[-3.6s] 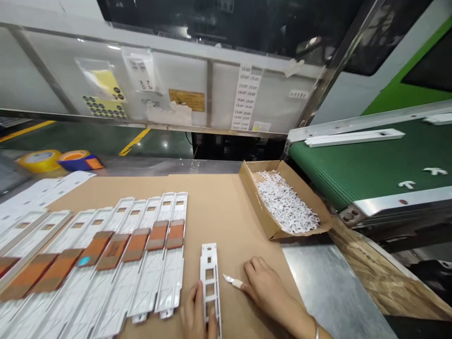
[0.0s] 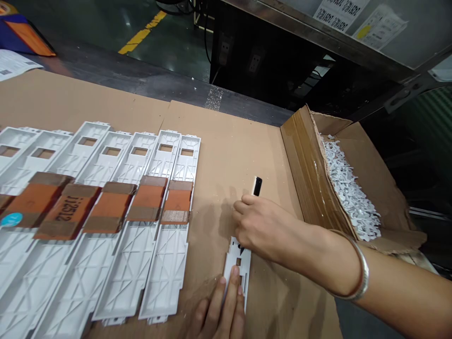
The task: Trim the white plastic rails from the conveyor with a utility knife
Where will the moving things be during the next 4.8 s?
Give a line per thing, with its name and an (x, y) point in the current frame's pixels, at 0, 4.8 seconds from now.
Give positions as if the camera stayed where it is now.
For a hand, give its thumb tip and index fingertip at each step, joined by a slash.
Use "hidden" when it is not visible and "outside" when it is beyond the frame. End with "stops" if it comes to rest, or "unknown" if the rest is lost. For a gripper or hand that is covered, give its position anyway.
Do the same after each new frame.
white plastic rail with several cutouts: (235, 290) (240, 305)
utility knife: (251, 211) (297, 268)
left hand: (238, 311)/(242, 288) outside/(236, 318)
right hand: (248, 231)/(256, 240) (302, 280)/(291, 257)

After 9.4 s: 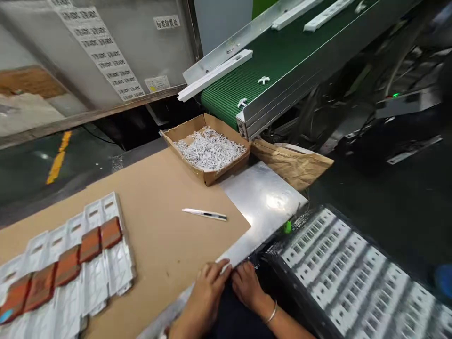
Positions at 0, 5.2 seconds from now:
long white plastic rail with square hole: (216, 75) (196, 73)
right hand: (226, 279)/(227, 269) (217, 60)/(213, 53)

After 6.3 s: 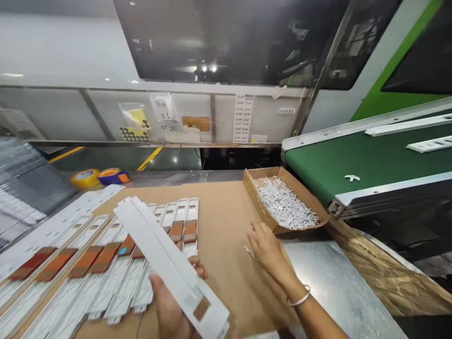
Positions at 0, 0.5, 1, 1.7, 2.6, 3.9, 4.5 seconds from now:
utility knife: (258, 259) (256, 287) outside outside outside outside (263, 332)
long white plastic rail with square hole: (172, 266) (140, 306) (139, 312) (139, 317) (147, 303) (115, 315) (163, 329)
left hand: (159, 273)/(184, 252) (123, 294)/(141, 264) (120, 302)/(142, 268) (124, 302)/(137, 278) (128, 300)/(154, 269) (161, 310)/(153, 303) (163, 334)/(177, 325)
right hand: (248, 236)/(246, 231) (254, 289)/(248, 281) outside outside outside outside/(223, 334) (257, 336)/(256, 305)

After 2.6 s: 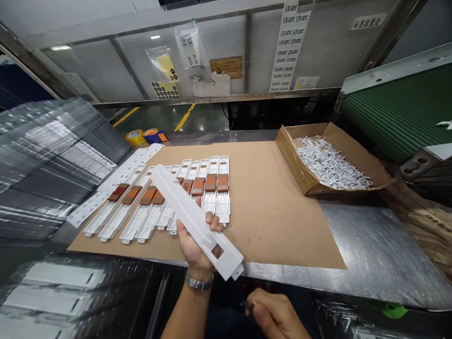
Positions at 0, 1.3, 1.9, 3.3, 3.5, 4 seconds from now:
utility knife: (253, 309) (262, 272) (297, 262) (258, 278) stops
long white plastic rail with square hole: (197, 222) (176, 223) (212, 239) (210, 213) stops
left hand: (183, 218)/(199, 201) (210, 226)/(202, 223) (214, 241)/(222, 240) (223, 219)/(219, 210) stops
right hand: (252, 306)/(250, 320) (264, 278)/(259, 255) (291, 262)/(292, 242) (257, 280)/(260, 299) stops

